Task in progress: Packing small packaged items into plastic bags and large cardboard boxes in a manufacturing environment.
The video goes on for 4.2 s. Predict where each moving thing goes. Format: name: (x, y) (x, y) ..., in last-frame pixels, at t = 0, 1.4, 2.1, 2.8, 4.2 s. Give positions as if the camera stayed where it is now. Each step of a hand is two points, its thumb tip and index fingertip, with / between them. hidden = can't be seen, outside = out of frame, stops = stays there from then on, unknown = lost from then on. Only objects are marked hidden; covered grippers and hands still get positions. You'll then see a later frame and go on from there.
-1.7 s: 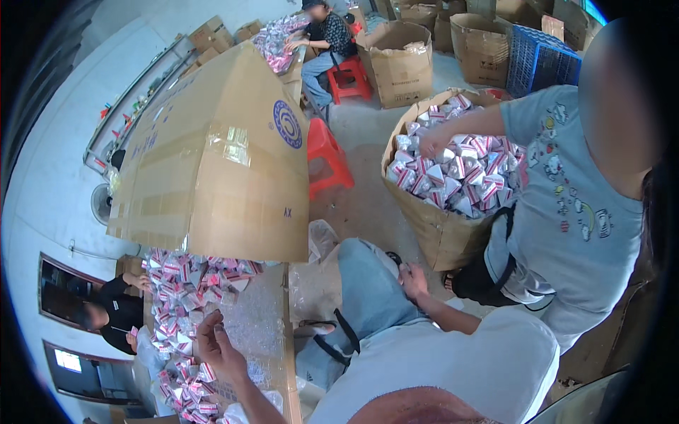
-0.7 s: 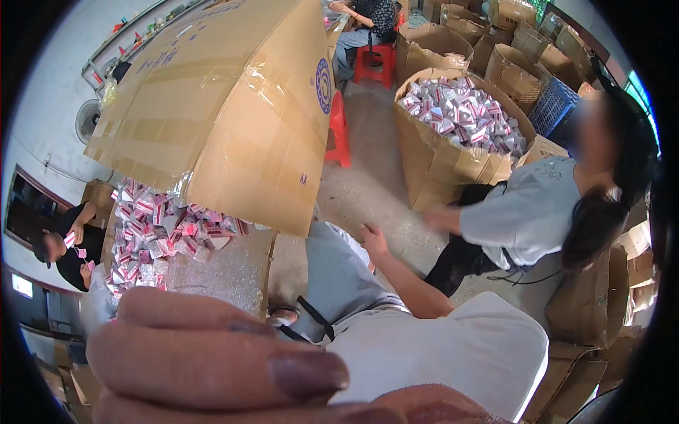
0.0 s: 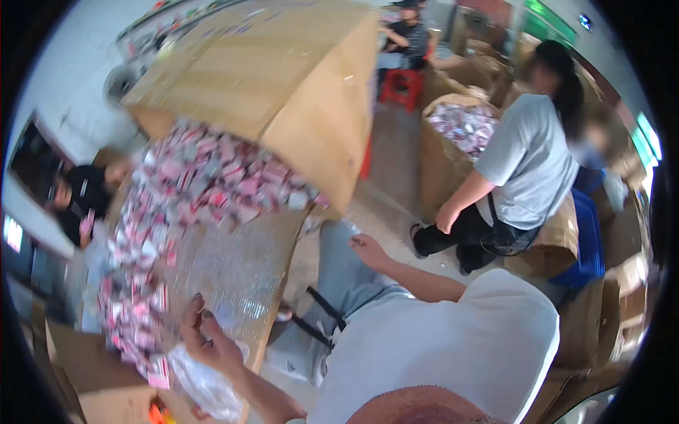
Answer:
left hand: (212, 318)/(203, 304) (326, 193)/(327, 173) (266, 188)/(261, 177) (214, 314)/(207, 312) (242, 299)/(239, 297)
right hand: (352, 243)/(352, 244) (338, 170)/(342, 164) (265, 165)/(267, 160) (264, 208)/(263, 202) (285, 278)/(281, 278)

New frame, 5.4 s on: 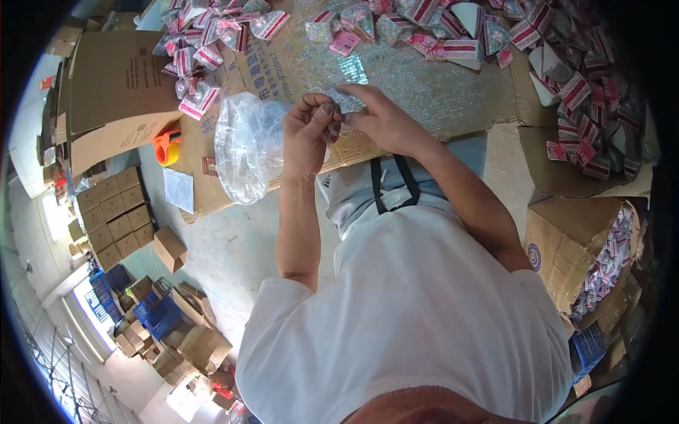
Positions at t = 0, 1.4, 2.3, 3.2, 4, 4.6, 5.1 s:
long thin metal needle: hidden (332, 103) (350, 128) (352, 117) (329, 121) (312, 124) (332, 125)
left hand: (324, 106)/(326, 103) (321, 128)/(325, 120) (312, 126)/(316, 124) (327, 156)/(330, 157) (314, 129)/(308, 125) (282, 131)/(284, 127) (335, 144)/(331, 132)
right hand: (346, 116)/(343, 90) (347, 129)/(344, 130) (361, 151)/(357, 148) (359, 141)/(357, 138) (361, 151)/(357, 136) (332, 159)/(330, 150) (353, 144)/(353, 135)

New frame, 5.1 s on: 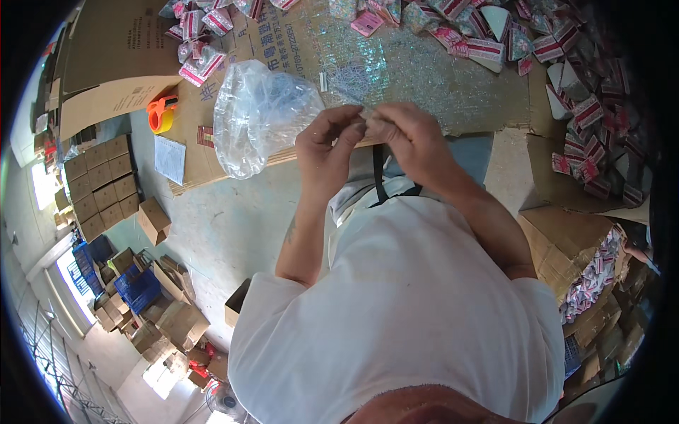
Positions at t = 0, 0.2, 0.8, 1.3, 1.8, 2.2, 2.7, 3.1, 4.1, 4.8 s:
long thin metal needle: (353, 101) (366, 93) (387, 105) (367, 127) (387, 130) (396, 92) (382, 95) (375, 68) (416, 42) (414, 63)
thin white string: hidden hidden (328, 115) (343, 118) (358, 111) (367, 108) (370, 116) (366, 107) hidden hidden
bunch of pink-tagged pyramid packets: hidden hidden hidden hidden hidden hidden hidden hidden (385, 20) (444, 78)
left hand: (352, 122)/(348, 108) (364, 133)/(363, 131) (318, 121)/(323, 119) (338, 131)/(337, 129) (355, 113)/(352, 115) (367, 122)/(377, 120) (349, 108)/(370, 101) (362, 114)/(376, 106) (361, 1)/(370, 3) (381, 15)/(377, 7)
right hand: (374, 123)/(373, 115) (381, 122)/(384, 111) (400, 136)/(397, 117) (383, 146)/(384, 154) (416, 157)/(413, 156) (406, 111)/(398, 111) (383, 132)/(381, 118) (377, 124)/(373, 114) (434, 76)/(432, 73) (430, 98)/(429, 91)

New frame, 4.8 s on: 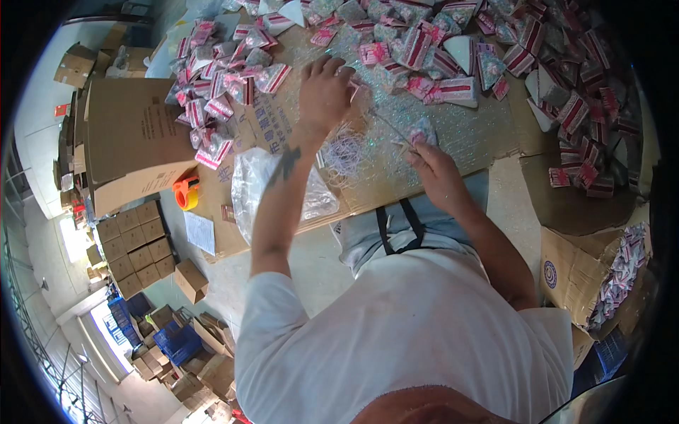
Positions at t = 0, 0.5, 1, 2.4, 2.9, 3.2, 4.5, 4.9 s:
long thin metal needle: (390, 127) (392, 115) (408, 115) (398, 109) hidden hidden (420, 119) (397, 114)
bunch of pink-tagged pyramid packets: (420, 134) (412, 141) (416, 120) (422, 125) (423, 133) (419, 126) (437, 133) (419, 125)
pyramid packet of colorful bits: hidden hidden hidden hidden hidden hidden (371, 79) (354, 62)
left hand: (353, 85)/(348, 78) (363, 87)/(365, 94) (378, 65)/(375, 62) (362, 67)/(356, 65) (354, 75)/(354, 74) (344, 50)/(336, 49) (377, 88)/(372, 65) (363, 84)/(356, 43)
right hand: (411, 157)/(411, 149) (406, 147)/(401, 146) (417, 141)/(410, 135) (412, 136)/(405, 134) (417, 147)/(406, 138) (412, 143)/(405, 138) (428, 151)/(421, 144) (406, 146)/(399, 141)

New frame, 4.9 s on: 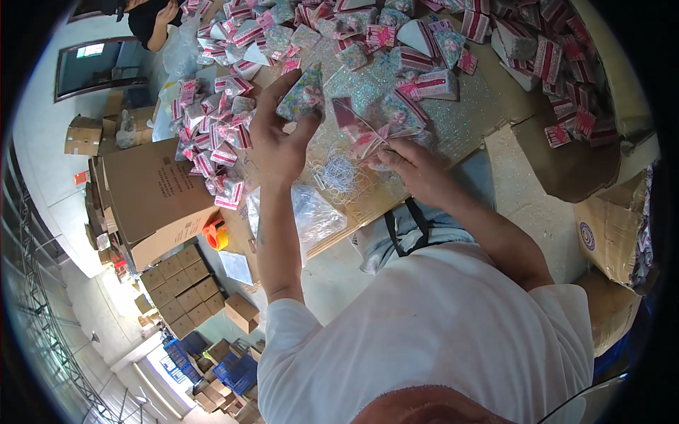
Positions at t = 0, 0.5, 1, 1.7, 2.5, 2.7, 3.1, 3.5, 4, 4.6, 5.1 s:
long thin metal needle: (367, 126) (375, 139) (369, 149) (388, 153) (364, 136) (363, 146) (362, 134) (375, 121) (382, 125) hidden hidden
thin white string: hidden hidden hidden hidden hidden hidden hidden hidden hidden (318, 148) (291, 163)
bunch of pink-tagged pyramid packets: (390, 129) (403, 144) (403, 149) (397, 162) (379, 151) (380, 164) (377, 158) (399, 135) (399, 141) (396, 151) (384, 152)
pyramid packet of colorful bits: (303, 95) (306, 107) (327, 108) hidden hidden hidden hidden hidden hidden hidden hidden
pyramid packet of colorful bits: (352, 54) (352, 54) (352, 54) (352, 54) (307, 133) (301, 144) (300, 180) (333, 134) (336, 142) (339, 150) (306, 173)
left hand: (318, 113)/(300, 76) (314, 127)/(306, 86) (326, 127)/(343, 87) (346, 79)/(316, 65) (306, 146)/(302, 111) (306, 157)/(295, 120) (336, 173)/(284, 161) (351, 139)/(328, 120) (357, 125)/(357, 119) (290, 150)/(293, 147) (250, 173)/(252, 172)
right hand: (382, 155)/(378, 151) (390, 168)/(384, 160) (394, 170)/(390, 164) (411, 176)/(409, 176) (391, 164)/(388, 157) (390, 177)/(385, 166) (377, 177)/(368, 170) (393, 156)/(388, 146) (396, 155)/(391, 145) (408, 158)/(408, 148) (401, 142)/(403, 133)

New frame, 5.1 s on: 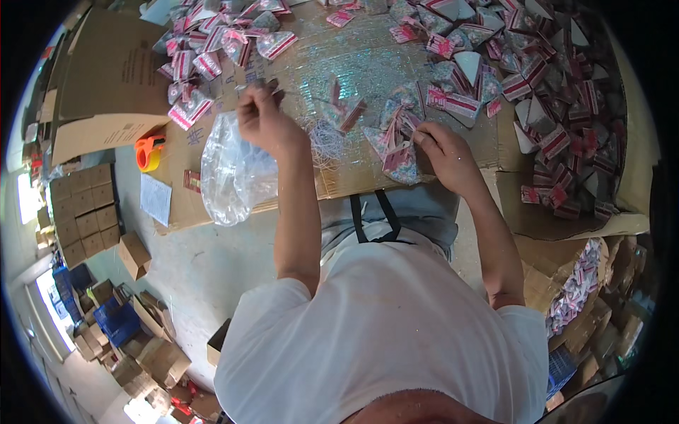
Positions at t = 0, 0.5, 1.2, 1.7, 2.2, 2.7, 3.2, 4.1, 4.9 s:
thin white string: (308, 98) (324, 96) (442, 129) (441, 129) (436, 134) (445, 105) (421, 129) (420, 128) (414, 114)
bunch of pink-tagged pyramid packets: (397, 136) (395, 136) (420, 150) (421, 148) (416, 151) (415, 139) (414, 149) (415, 155) (410, 157)
left hand: (256, 86)/(258, 87) (300, 68)/(296, 66) (439, 132)/(439, 130) (436, 133)/(426, 110) (433, 138)/(427, 114) (410, 115)/(412, 113) (415, 134)/(418, 128) (419, 128)/(419, 122) (412, 108)/(414, 118)
right hand: (421, 135)/(422, 129) (430, 134)/(430, 125) (469, 144)/(463, 135) (452, 141)/(449, 124) (444, 149)/(439, 137) (478, 100)/(481, 98) (428, 137)/(432, 132) (426, 136)/(425, 126) (424, 113)/(423, 100)

